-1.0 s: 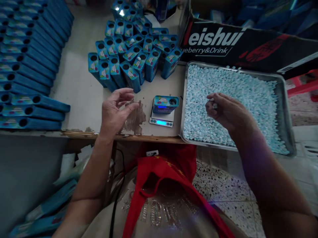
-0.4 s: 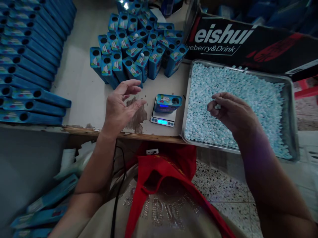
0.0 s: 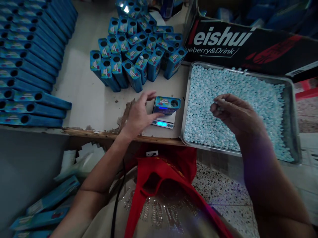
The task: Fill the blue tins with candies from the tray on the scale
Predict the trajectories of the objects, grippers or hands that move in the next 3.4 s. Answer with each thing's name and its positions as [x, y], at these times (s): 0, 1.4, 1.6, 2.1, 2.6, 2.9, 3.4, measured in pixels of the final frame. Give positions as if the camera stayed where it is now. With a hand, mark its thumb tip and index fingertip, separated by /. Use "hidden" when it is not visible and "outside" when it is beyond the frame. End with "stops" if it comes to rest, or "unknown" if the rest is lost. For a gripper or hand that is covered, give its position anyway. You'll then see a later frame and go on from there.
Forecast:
small pale blue candy: hidden hidden hidden hidden hidden [205, 107] [177, 101]
left hand: [161, 113]/[157, 94] [169, 114]/[160, 94] [156, 110]/[148, 94] [153, 115]/[148, 99] [142, 109]/[139, 99] [148, 113]/[146, 100] [160, 116]/[158, 100]
right hand: [211, 102]/[213, 104] [185, 92]/[180, 94] [180, 103]/[175, 105] [172, 116]/[174, 101] [211, 110]/[216, 106] [206, 103]/[206, 101] [170, 98]/[177, 103]

